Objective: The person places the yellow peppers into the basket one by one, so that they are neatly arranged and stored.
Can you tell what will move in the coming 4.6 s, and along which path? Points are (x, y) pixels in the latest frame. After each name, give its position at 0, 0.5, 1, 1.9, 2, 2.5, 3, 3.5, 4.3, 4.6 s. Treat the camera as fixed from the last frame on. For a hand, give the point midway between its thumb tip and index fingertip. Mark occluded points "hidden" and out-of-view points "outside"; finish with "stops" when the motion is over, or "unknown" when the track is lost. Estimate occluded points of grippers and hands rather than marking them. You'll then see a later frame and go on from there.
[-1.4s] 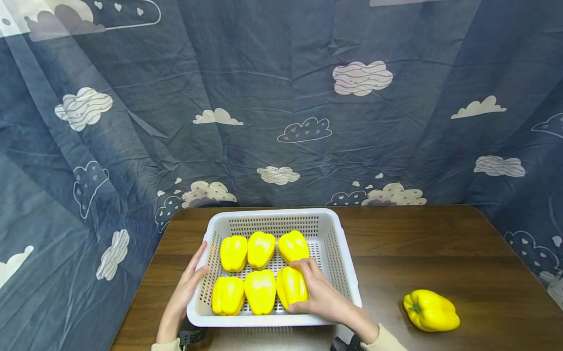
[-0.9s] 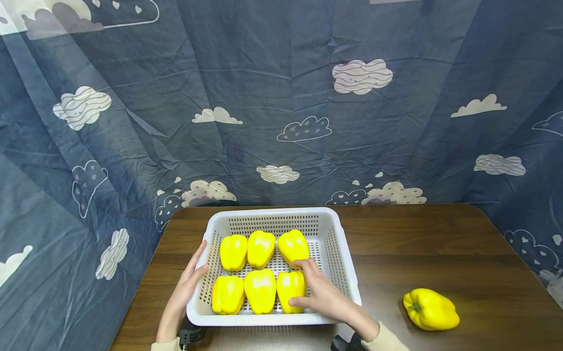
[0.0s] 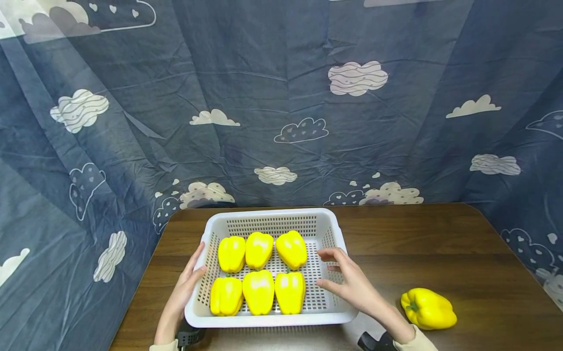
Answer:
yellow bell pepper: (428, 309) (428, 309) (428, 309) (428, 309) (428, 309) (413, 299) (392, 280) (396, 287) (390, 271) (386, 265)
right hand: (323, 266) (339, 260) (366, 263) (411, 279) (412, 280) (405, 268) (401, 259) (397, 276) (392, 263) (389, 256)

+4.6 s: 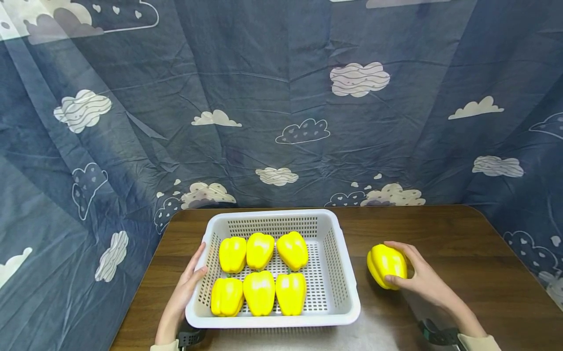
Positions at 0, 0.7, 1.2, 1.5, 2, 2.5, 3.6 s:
yellow bell pepper: (387, 266) (365, 254) (346, 254) (338, 256) (327, 261) (321, 265) (317, 277)
right hand: (390, 258) (371, 246) (354, 246) (344, 247) (332, 254) (326, 259) (323, 263)

